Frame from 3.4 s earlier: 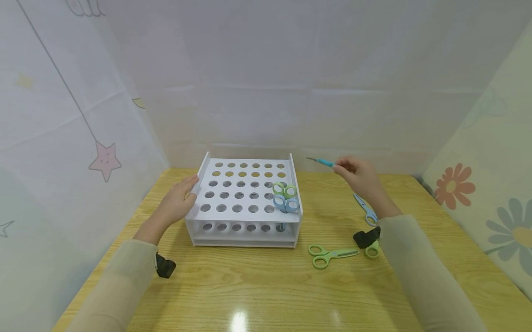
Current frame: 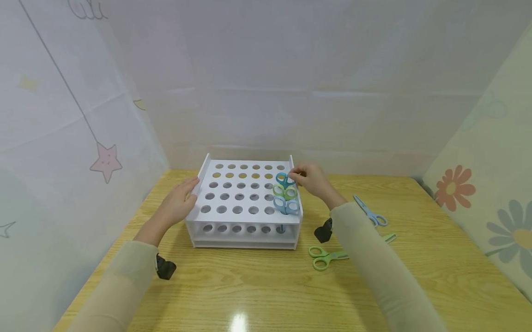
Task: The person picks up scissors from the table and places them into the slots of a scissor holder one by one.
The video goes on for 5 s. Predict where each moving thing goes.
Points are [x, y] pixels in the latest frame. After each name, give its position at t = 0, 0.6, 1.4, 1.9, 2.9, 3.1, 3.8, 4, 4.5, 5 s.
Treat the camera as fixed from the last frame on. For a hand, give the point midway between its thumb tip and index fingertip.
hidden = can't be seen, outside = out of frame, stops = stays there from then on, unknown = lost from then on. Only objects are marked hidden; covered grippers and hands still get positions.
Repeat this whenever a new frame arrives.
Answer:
right hand: [294, 176] [294, 176] [315, 169] [340, 170] [367, 179] [370, 183] [377, 198] [380, 203] [378, 214] [376, 224]

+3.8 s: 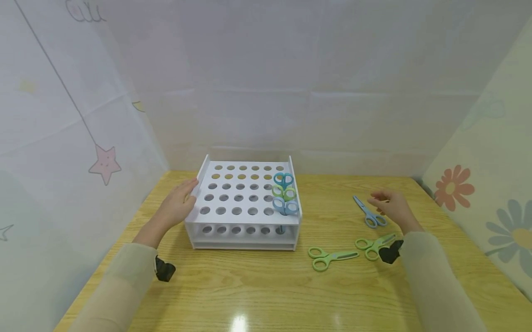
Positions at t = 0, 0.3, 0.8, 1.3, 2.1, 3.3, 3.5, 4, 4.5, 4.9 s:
light blue scissors: [367, 212] [367, 212] [367, 212] [367, 213] [366, 212] [364, 191] [358, 186] [345, 168] [330, 160] [318, 157]
right hand: [377, 198] [379, 203] [378, 214] [376, 224] [378, 229] [376, 195] [373, 186] [362, 167] [346, 157] [335, 153]

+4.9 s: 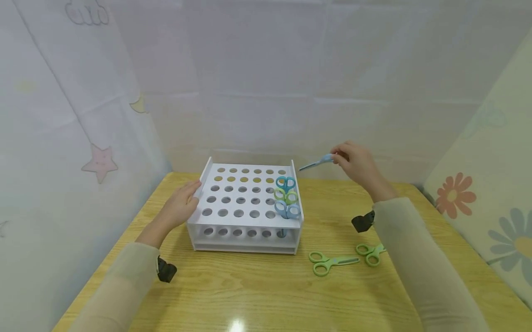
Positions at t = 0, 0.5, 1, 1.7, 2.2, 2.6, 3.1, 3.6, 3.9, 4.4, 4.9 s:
light blue scissors: [320, 161] [305, 164] [298, 168] [292, 171] [291, 172] [288, 170] [285, 171] stops
right hand: [338, 157] [320, 159] [308, 162] [300, 167] [299, 169] [297, 171] [292, 172] [292, 174] [293, 174] [296, 173] [307, 170]

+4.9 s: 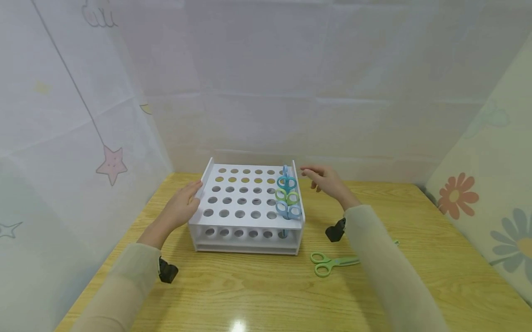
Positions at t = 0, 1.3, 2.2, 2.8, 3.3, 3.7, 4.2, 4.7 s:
light green scissors: [396, 243] [396, 243] [396, 243] [396, 243] [396, 243] [396, 243] [396, 243] [378, 253]
right hand: [308, 170] [347, 178] [361, 195] [366, 212] [369, 223] [370, 232] [370, 241] [367, 247]

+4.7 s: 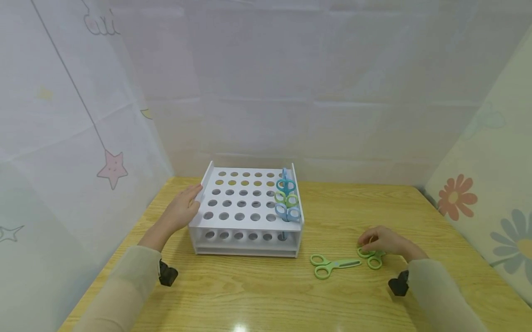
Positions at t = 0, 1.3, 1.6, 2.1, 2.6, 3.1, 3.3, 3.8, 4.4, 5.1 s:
light green scissors: [377, 255] [377, 247] [373, 241] [366, 234] [353, 225] [345, 216] [340, 212] [328, 200] [304, 186] [284, 188]
right hand: [366, 249] [369, 235] [369, 227] [366, 217] [362, 211] [359, 202] [355, 198] [346, 188] [326, 175] [305, 182]

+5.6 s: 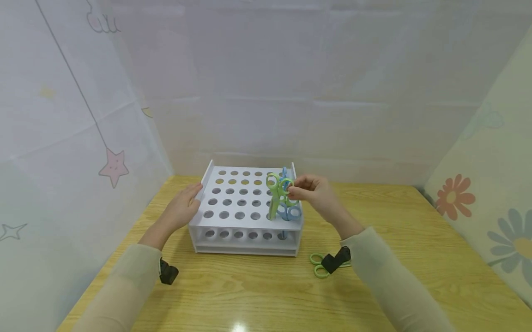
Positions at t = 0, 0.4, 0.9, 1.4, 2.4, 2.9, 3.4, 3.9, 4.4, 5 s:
light green scissors: [276, 195] [274, 199] [273, 202] [274, 202] [271, 212] stops
right hand: [295, 190] [291, 197] [287, 194] [284, 195] [279, 207] [279, 209] [280, 210] [284, 204] [294, 197] [310, 194]

